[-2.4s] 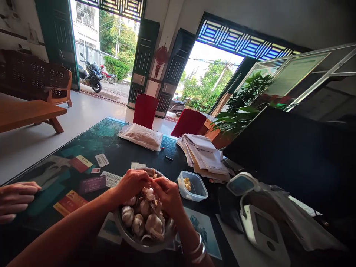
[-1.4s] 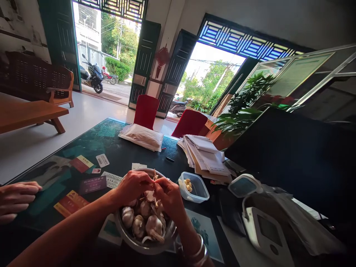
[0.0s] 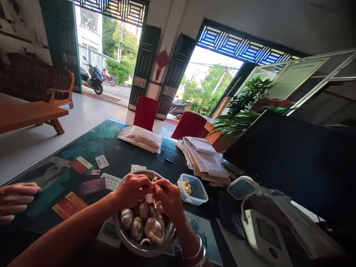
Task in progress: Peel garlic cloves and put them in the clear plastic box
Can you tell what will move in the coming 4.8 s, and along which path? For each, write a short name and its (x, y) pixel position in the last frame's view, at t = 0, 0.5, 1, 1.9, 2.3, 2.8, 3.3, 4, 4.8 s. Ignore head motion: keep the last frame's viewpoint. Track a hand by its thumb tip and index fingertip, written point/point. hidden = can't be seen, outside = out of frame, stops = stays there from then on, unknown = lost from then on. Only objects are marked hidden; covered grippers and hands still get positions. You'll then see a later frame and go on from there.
left hand: (154, 189)/(152, 189) (153, 189)/(153, 190) (150, 186)/(152, 188) (149, 182)/(153, 179) (148, 181)/(151, 180) (150, 183)/(149, 182) (149, 184)/(153, 183) (151, 191)/(159, 180) (150, 184)/(158, 179)

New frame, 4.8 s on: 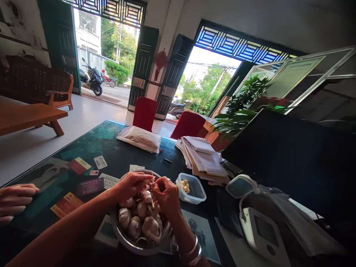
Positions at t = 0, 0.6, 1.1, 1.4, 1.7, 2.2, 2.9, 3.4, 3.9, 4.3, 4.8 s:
small garlic clove: (152, 180) (144, 172) (147, 179) (147, 180) (147, 180) (146, 179) (146, 179) (147, 180) stops
left hand: (148, 183)/(155, 178) (143, 176)/(148, 168) (145, 185)/(151, 178) (144, 186)/(151, 179) (144, 186)/(151, 179) (144, 186)/(151, 178) (146, 185)/(152, 177) (145, 185)/(152, 177) (146, 183)/(153, 176) (145, 189)/(149, 181) (151, 189)/(151, 184)
right hand: (158, 186)/(156, 189) (154, 189)/(151, 192) (155, 189)/(153, 193) (155, 191)/(153, 194) (153, 189)/(152, 194) (152, 189)/(151, 194) (152, 189)/(150, 193) (153, 189)/(147, 192) (152, 189)/(149, 191) (154, 185)/(149, 187) (149, 185)/(146, 190)

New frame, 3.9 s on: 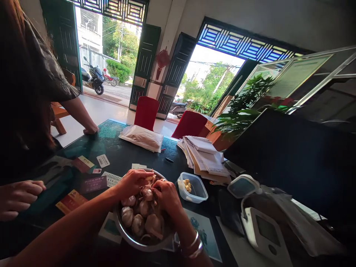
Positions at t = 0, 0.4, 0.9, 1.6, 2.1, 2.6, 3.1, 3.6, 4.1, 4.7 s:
left hand: (148, 182)/(156, 175) (148, 187)/(151, 180) (154, 187)/(154, 183) (151, 184)/(150, 183) (149, 182)/(150, 181) (150, 180)/(148, 181) (149, 181)/(145, 181) (147, 182)/(144, 184) (150, 184)/(145, 187) (149, 183)/(149, 184)
right hand: (154, 188)/(152, 190) (157, 183)/(152, 186) (151, 184)/(148, 189) (153, 183)/(148, 186) (152, 185)/(149, 182) (155, 181)/(152, 179) (155, 182)/(153, 182) (151, 184)/(147, 184) (151, 183)/(148, 188) (156, 184)/(155, 190)

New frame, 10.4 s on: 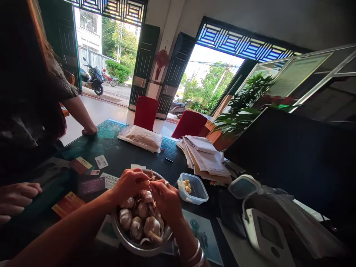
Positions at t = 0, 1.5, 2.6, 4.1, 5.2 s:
left hand: (147, 183)/(150, 182) (149, 182)/(152, 181) (147, 186)/(152, 185) (146, 187)/(153, 176) (150, 190)/(155, 173)
right hand: (152, 186)/(148, 185) (153, 185)/(152, 191) (153, 186)/(151, 189) (152, 187)/(150, 192) (157, 182)/(154, 186)

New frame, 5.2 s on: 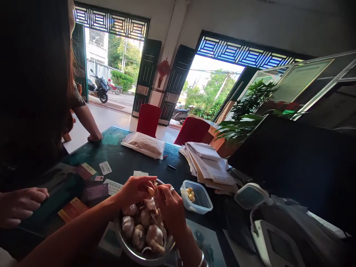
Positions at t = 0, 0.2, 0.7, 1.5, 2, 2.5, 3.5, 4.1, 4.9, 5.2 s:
small garlic clove: (155, 185) (153, 187) (149, 191) (151, 190) (156, 188) (152, 195) (190, 181) hidden hidden hidden
left hand: (152, 197)/(157, 180) (152, 194)/(157, 179) (148, 188)/(154, 181) (151, 201)/(158, 184) (150, 194)/(151, 194) (151, 199)/(149, 203) (146, 186)/(149, 186) (146, 185)/(148, 186) (140, 209)/(141, 208) (142, 206)/(146, 204)
right hand: (159, 189)/(156, 193) (156, 190)/(155, 196) (151, 199)/(151, 205) (154, 194)/(154, 194) (157, 190)/(157, 185) (154, 200)/(150, 201) (189, 181)/(187, 179) (147, 210)/(146, 200) (156, 193)/(152, 195) (156, 191)/(153, 195)

